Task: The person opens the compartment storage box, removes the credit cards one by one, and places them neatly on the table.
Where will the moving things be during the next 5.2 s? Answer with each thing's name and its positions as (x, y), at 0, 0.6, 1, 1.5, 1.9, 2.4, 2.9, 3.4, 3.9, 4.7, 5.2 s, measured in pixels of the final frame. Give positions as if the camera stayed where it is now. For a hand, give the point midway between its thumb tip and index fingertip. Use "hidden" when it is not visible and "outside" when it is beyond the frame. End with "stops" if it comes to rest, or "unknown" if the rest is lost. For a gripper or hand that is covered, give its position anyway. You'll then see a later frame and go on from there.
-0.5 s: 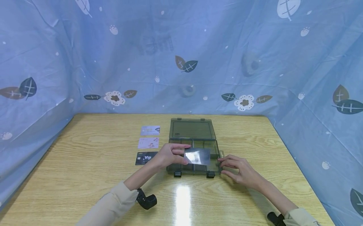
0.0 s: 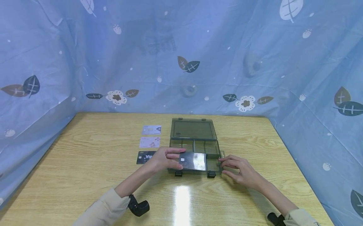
plain dark gray credit card with chip: (192, 161) (185, 169) (179, 174) (171, 177) (163, 180) (153, 183) (144, 185) (139, 184) (139, 181) (140, 179) (144, 177)
left hand: (185, 159) (177, 167) (171, 172) (162, 175) (154, 178) (145, 182) (135, 184) (131, 184) (131, 182) (133, 181) (137, 179)

